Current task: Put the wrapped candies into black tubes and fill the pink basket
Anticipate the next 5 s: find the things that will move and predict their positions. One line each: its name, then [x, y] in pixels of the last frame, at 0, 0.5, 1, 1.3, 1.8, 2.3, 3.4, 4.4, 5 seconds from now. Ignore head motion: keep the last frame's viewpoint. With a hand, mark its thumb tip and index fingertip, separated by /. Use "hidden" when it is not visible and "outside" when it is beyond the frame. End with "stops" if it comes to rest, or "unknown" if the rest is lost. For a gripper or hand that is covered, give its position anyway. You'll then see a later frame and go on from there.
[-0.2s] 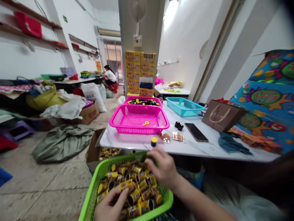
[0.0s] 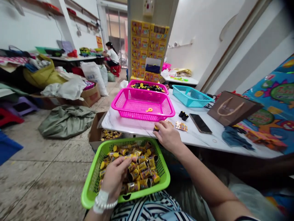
black tube with yellow cap: [157, 128] [151, 135] [152, 122] [147, 132] [137, 148] [136, 149] [133, 160] hidden hidden
yellow printed wrapper sleeve: [132, 158] [142, 140] [144, 123] [141, 130] [134, 146] [135, 148] [132, 157] hidden hidden
yellow printed wrapper sleeve: hidden hidden hidden hidden hidden hidden hidden [167, 124] [134, 151]
left hand: [133, 158]/[133, 162] [141, 139]/[141, 139] [144, 121]/[144, 125] [141, 129]/[141, 128] [138, 144]/[140, 145] [137, 146]/[137, 147] [132, 153]/[131, 167] [130, 148]/[127, 144] [133, 147]/[133, 152]
right hand: [156, 132]/[155, 124] [153, 136]/[153, 130] [150, 126]/[153, 120] [146, 134]/[148, 127] [141, 150]/[137, 143] [138, 154]/[138, 148] [136, 160]/[135, 159] [168, 124]/[169, 125] [136, 150]/[136, 145]

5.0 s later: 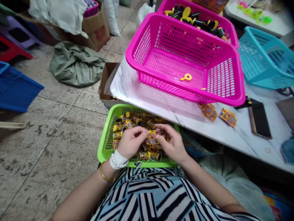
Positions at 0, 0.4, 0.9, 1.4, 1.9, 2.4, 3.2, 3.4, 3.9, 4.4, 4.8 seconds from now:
black tube with yellow cap: [204, 90] [204, 90] [204, 90] [204, 90] hidden hidden [155, 130] [155, 133] [150, 138] [146, 140] [147, 140]
yellow printed wrapper sleeve: [151, 137] [150, 137] [147, 137] [145, 142] [144, 135] [149, 132] [146, 131] [145, 133] [143, 138] [144, 139] [146, 140]
left hand: [151, 132]/[150, 136] [142, 135]/[145, 139] [146, 139]/[147, 139] [144, 138]/[143, 141] [143, 133]/[140, 134] [148, 130]/[145, 132] [145, 131]/[143, 133] [146, 131]/[144, 133] [148, 136]/[147, 130] [147, 136]/[149, 135] [152, 141]/[152, 137]
right hand: [154, 137]/[155, 129] [155, 130]/[158, 141] [152, 135]/[152, 142] [178, 123]/[175, 123] [198, 93]/[196, 90] unknown

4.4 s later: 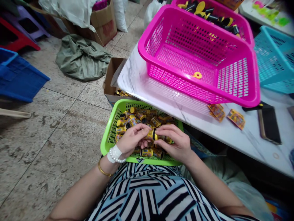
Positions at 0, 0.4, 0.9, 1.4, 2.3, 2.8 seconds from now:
black tube with yellow cap: [152, 134] [152, 135] [155, 137] [155, 138] [155, 149] hidden
yellow printed wrapper sleeve: [149, 133] [151, 135] [153, 137] [154, 138] [154, 147] hidden
left hand: [152, 130]/[153, 130] [157, 136]/[157, 132] [155, 133]/[153, 139] [156, 133]/[154, 135] [158, 143]/[155, 154] [152, 140]/[148, 135]
right hand: [156, 141]/[156, 134] [156, 139]/[156, 134] [160, 141]/[158, 136] [161, 140]/[159, 135] [158, 157]/[157, 156] [172, 149]/[172, 141]

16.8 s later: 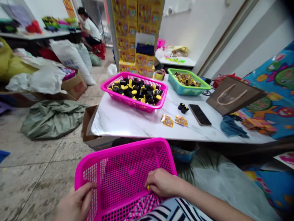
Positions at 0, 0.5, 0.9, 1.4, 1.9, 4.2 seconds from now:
empty pink plastic basket: [126, 181] [130, 175] [133, 162] [137, 151] stops
small yellow plastic ring key: [149, 187] [149, 165] [155, 145] [171, 124] hidden hidden
right hand: [151, 190]/[147, 194] [149, 164]/[146, 167] [154, 143]/[151, 144] [167, 119]/[166, 118] [174, 111]/[172, 112] [163, 90]/[161, 88]

